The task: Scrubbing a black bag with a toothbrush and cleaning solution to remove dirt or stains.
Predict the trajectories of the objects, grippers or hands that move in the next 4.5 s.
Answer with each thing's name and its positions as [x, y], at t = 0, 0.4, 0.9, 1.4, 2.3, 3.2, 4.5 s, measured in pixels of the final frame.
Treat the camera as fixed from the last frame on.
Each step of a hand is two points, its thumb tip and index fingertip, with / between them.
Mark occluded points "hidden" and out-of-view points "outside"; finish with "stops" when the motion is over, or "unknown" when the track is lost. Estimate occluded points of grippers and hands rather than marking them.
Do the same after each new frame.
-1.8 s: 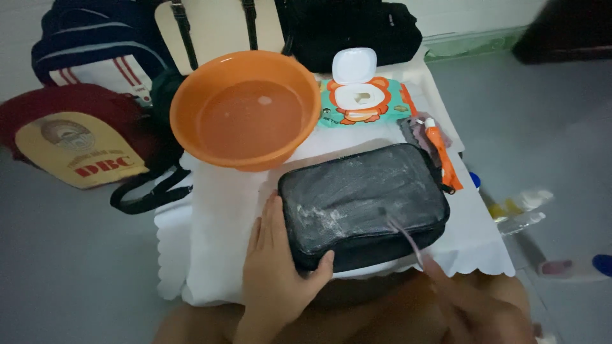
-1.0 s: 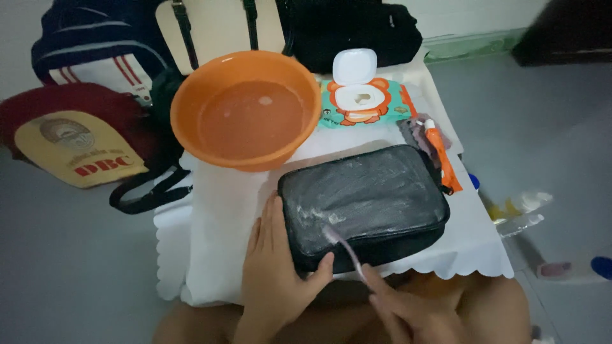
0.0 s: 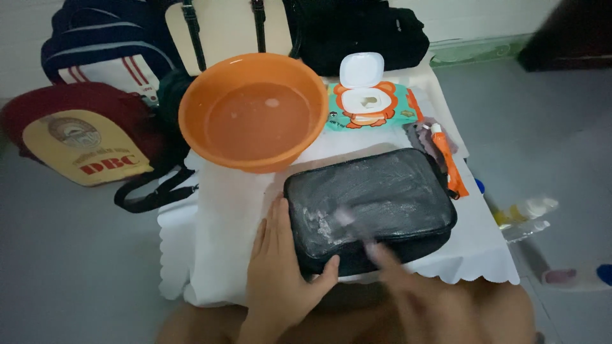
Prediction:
pink toothbrush: [371, 245] [358, 256] [373, 244] [370, 229] [375, 229] [353, 256] [389, 260]
right hand: [398, 287]/[378, 251] [386, 295]/[368, 258] [402, 286]/[384, 252] [398, 263]/[379, 232] [399, 274]/[376, 244] [385, 295]/[364, 266] [412, 281]/[410, 270]

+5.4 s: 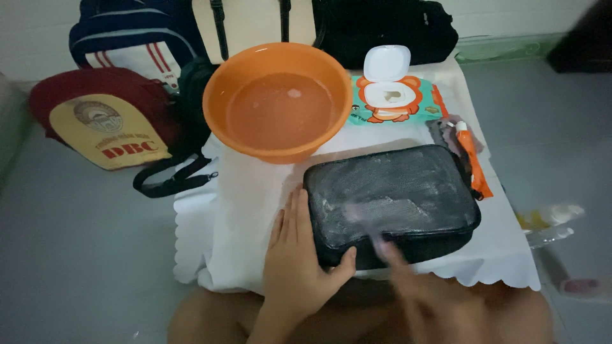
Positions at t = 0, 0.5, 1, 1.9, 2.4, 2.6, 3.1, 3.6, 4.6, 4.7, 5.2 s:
pink toothbrush: [380, 246] [351, 235] [364, 231] [349, 223] [362, 211] [397, 192] [385, 194] [368, 190] [335, 191] [360, 195] [398, 192]
right hand: [413, 286]/[390, 253] [382, 280]/[363, 245] [395, 280]/[375, 239] [372, 262]/[359, 231] [383, 245]/[368, 220] [410, 232]/[393, 204] [400, 238]/[385, 205] [390, 232]/[372, 199] [361, 233]/[343, 200] [378, 230]/[363, 202] [416, 231]/[396, 200]

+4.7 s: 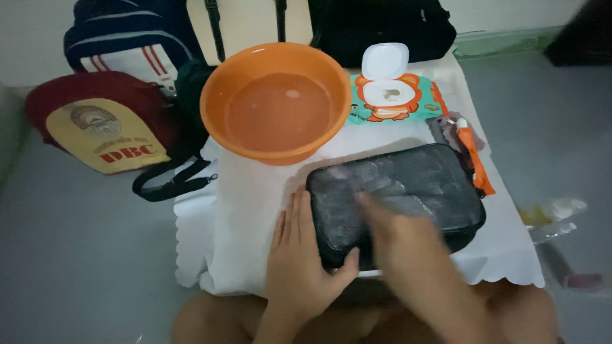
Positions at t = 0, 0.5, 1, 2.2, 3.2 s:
pink toothbrush: [360, 195] [398, 191] [434, 186] [406, 200] [467, 198]
right hand: [378, 230]/[362, 201] [416, 230]/[396, 199] [446, 220]/[433, 197] [435, 236]/[418, 209] [472, 226]/[470, 247]

